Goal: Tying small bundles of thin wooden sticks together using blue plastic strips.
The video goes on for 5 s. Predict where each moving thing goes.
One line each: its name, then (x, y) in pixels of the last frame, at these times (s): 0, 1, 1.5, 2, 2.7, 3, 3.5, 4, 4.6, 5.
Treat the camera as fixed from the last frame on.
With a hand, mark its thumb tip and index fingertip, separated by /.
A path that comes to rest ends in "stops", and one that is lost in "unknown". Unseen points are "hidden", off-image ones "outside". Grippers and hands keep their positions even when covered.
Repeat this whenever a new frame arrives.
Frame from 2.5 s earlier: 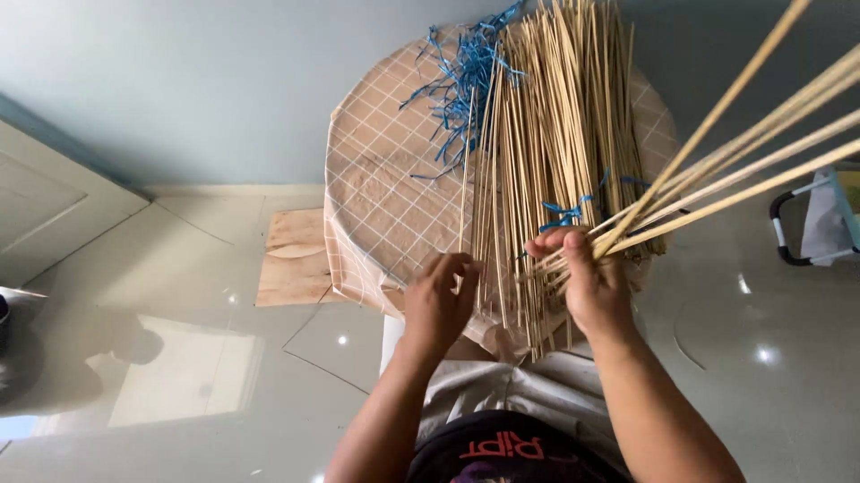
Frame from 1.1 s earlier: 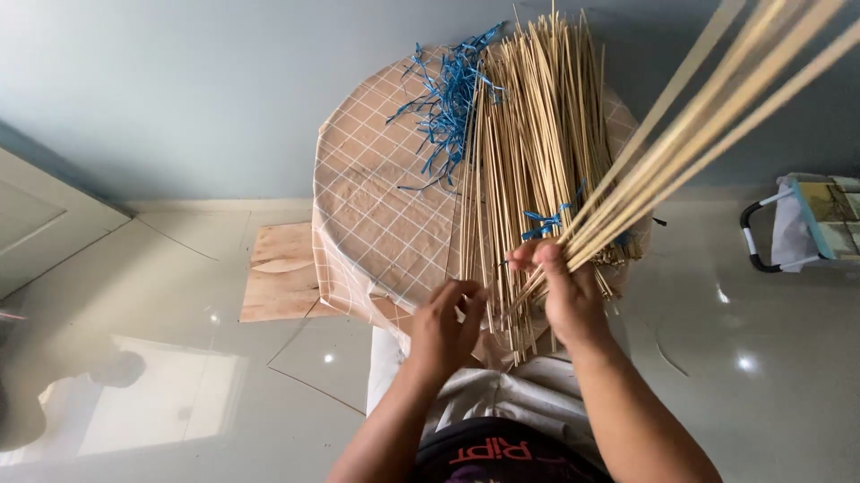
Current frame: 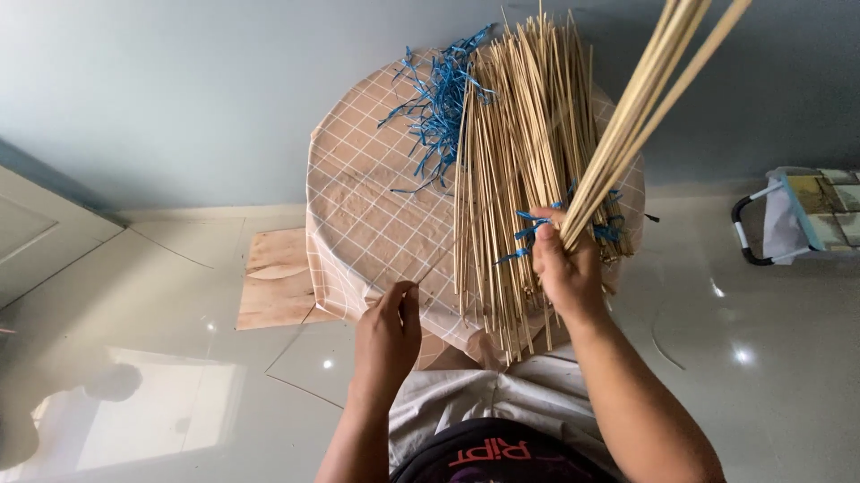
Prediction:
small bundle of thin wooden sticks: (632, 121) (628, 172) (556, 162) (678, 150) (528, 121) (543, 106) (538, 112) (550, 133) (608, 127) (541, 134)
thin wooden stick: (441, 258) (375, 283) (456, 144) (586, 119) hidden hidden hidden hidden hidden hidden
pair of thin wooden sticks: hidden hidden hidden hidden (454, 173) (448, 189) (418, 200) (390, 192) (512, 168) (487, 153)
left hand: (412, 296)/(416, 289) (318, 255)/(302, 231) (489, 300)/(497, 299) (483, 285)/(480, 285) (441, 286)/(438, 280) (430, 282)/(421, 272) (397, 269)/(399, 270) (363, 299)/(367, 287) (452, 292)/(461, 279) (477, 295)/(480, 284)
right hand: (547, 224)/(533, 217) (565, 338)/(549, 339) (518, 320)/(500, 330) (538, 255)/(528, 284) (500, 242)/(498, 270) (508, 240)/(502, 268) (503, 237)/(499, 262) (513, 239)/(508, 269) (506, 239)/(491, 235) (491, 263)/(486, 269)

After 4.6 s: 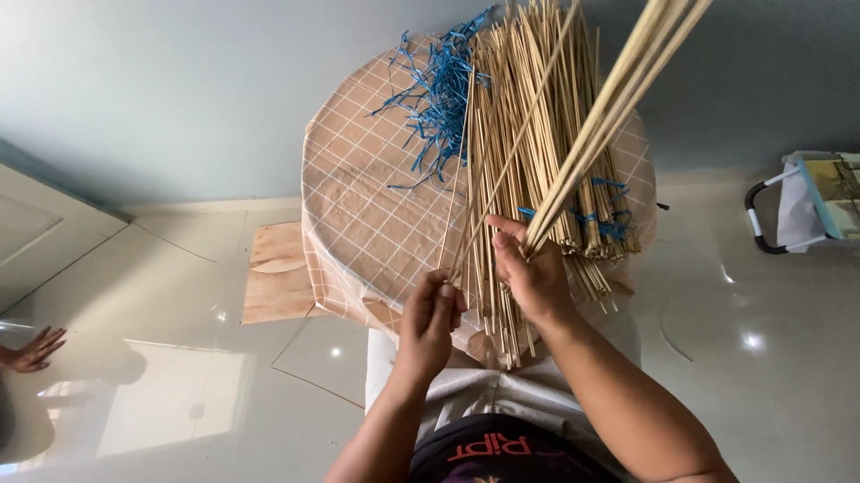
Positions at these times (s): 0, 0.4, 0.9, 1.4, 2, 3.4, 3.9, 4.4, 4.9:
small bundle of thin wooden sticks: (607, 118) (539, 125) (585, 117) (642, 174) (530, 134) (534, 94) (277, 117) (234, 176) (242, 290)
pair of thin wooden sticks: (508, 161) (483, 145) (415, 153) (567, 138) hidden hidden hidden hidden hidden
thin wooden stick: (450, 208) (450, 208) (450, 208) (450, 208) (436, 228) hidden hidden hidden hidden
left hand: (446, 289)/(456, 276) (471, 291)/(475, 280) (441, 286)/(447, 280) (475, 296)/(467, 287) (427, 295)/(421, 293) (456, 263)/(439, 240) (417, 191)/(415, 222) (351, 196)/(376, 231) (376, 255)/(391, 298)
right hand: (501, 235)/(487, 231) (486, 259)/(481, 265) (529, 230)/(520, 245) (509, 243)/(493, 263) (494, 232)/(496, 266) (473, 228)/(461, 260) (424, 273)/(431, 288) (448, 267)/(436, 252) (448, 282)/(444, 264)

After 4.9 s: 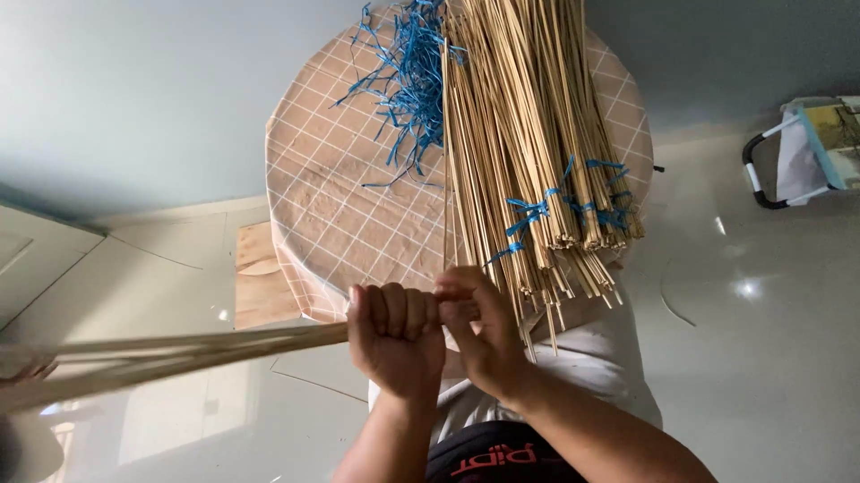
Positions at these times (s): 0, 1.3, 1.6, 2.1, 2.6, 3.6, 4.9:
small bundle of thin wooden sticks: (202, 352) (194, 279) (196, 241) (287, 357) (290, 324) (298, 333) (442, 339)
blue plastic strip: hidden hidden hidden hidden hidden (375, 65) (550, 345)
left hand: (355, 289)/(376, 335) (353, 297)/(391, 336) (376, 322)/(398, 353) (477, 338)/(452, 281) (413, 269)/(404, 277) (420, 271)/(404, 281) (529, 336)/(558, 277)
right hand: (439, 310)/(434, 290) (447, 336)/(461, 356) (440, 368)/(454, 386) (474, 346)/(477, 349) (430, 185)/(424, 173) (380, 61)/(375, 59) (541, 321)/(548, 278)

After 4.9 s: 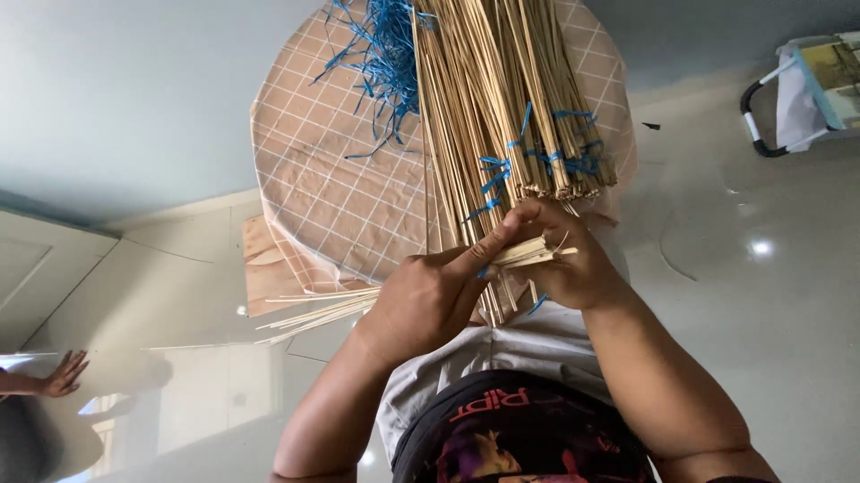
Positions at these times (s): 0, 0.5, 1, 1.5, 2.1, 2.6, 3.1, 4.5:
small bundle of thin wooden sticks: (410, 286) (398, 290) (363, 303) (320, 288) (295, 321) (318, 296) (344, 299) (401, 125)
blue plastic strip: (511, 284) (498, 285) (489, 262) (494, 268) (461, 268) (438, 252) (482, 298) (497, 246)
left hand: (486, 273)/(510, 216) (490, 273)/(476, 189) (465, 258)/(492, 214) (479, 268)/(487, 244) (442, 267)/(452, 239) (420, 255)/(429, 247) (453, 309)/(467, 302) (437, 218)/(424, 204)
right hand: (506, 266)/(511, 225) (514, 273)/(486, 243) (506, 272)/(491, 267) (507, 241)/(510, 245) (493, 273)/(478, 267) (441, 264)/(433, 269) (497, 266)/(487, 280) (504, 255)/(498, 257)

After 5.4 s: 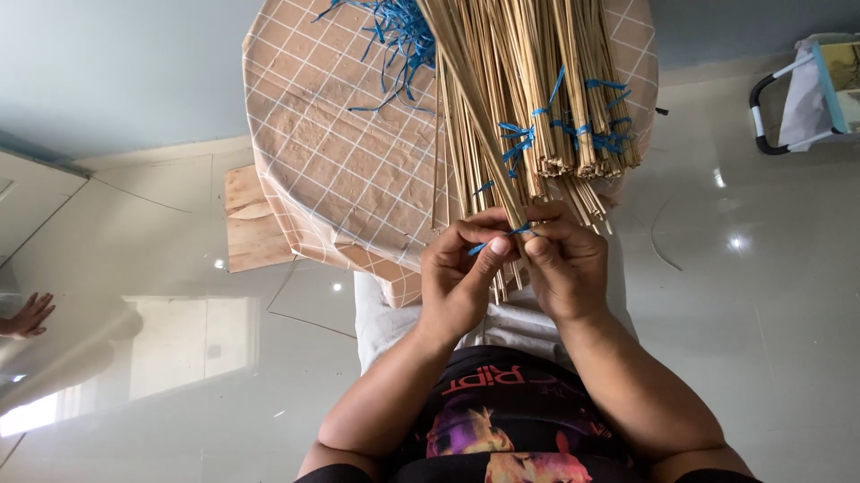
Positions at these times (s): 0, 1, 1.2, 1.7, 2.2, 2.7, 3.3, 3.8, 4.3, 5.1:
small bundle of thin wooden sticks: (470, 101) (617, 129) (507, 125) (480, 128) (468, 135) (482, 145) (480, 133) (477, 138) (479, 141) (472, 138)
blue plastic strip: (508, 235) (495, 242) (503, 252) (494, 227) (486, 233) (504, 248) (506, 236) (511, 238) (507, 236) (513, 241)
left hand: (506, 241)/(505, 239) (487, 234)/(487, 234) (497, 244)/(493, 243) (482, 231)/(483, 232) (471, 229)/(472, 229) (497, 244)/(489, 234) (502, 230)/(492, 226) (509, 243)/(500, 234) (493, 244)/(488, 230) (516, 244)/(518, 237)
right hand: (534, 242)/(532, 236) (519, 230)/(519, 240) (521, 239)/(522, 243) (509, 226)/(511, 232) (522, 237)/(523, 246) (524, 240)/(524, 236) (523, 227)/(526, 227) (508, 243)/(514, 242) (533, 238)/(522, 227) (514, 228)/(510, 224)

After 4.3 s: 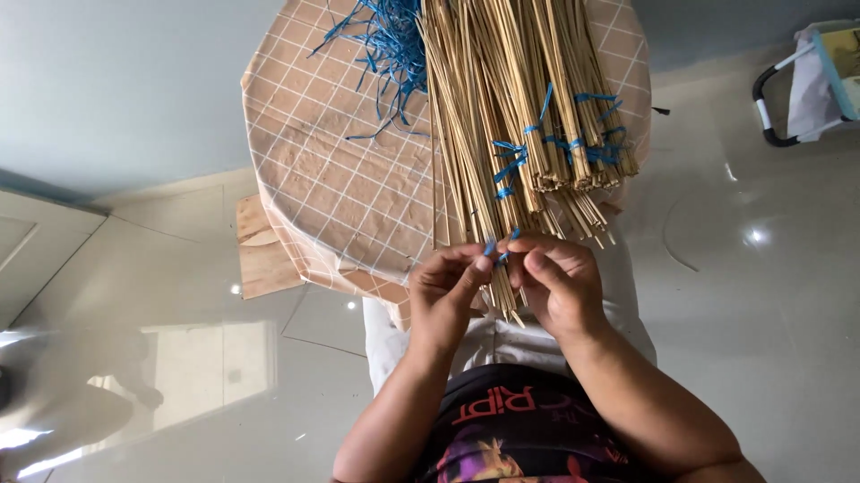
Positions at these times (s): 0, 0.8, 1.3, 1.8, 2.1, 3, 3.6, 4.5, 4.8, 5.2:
small bundle of thin wooden sticks: (468, 161) (461, 157) (457, 152) (456, 165) (455, 167) (458, 158) (459, 161) (444, 167) (426, 111) outside
blue plastic strip: (503, 255) (509, 260) (500, 250) (489, 246) (492, 260) (492, 271) (494, 260) (497, 296) (507, 279) (565, 109)
left hand: (489, 264)/(483, 249) (511, 265)/(512, 257) (494, 259)/(494, 250) (491, 263)/(497, 260) (472, 264)/(466, 240) (493, 279)/(487, 270) (462, 266)/(468, 266) (475, 263)/(492, 253) (494, 251)/(490, 229) (486, 209)/(435, 185)
right hand: (529, 256)/(517, 245) (511, 245)/(506, 241) (507, 257)/(498, 242) (509, 256)/(501, 249) (516, 251)/(506, 251) (507, 257)/(496, 256) (526, 256)/(520, 258) (522, 296)/(521, 287) (497, 301)/(489, 266) (561, 121)/(585, 60)

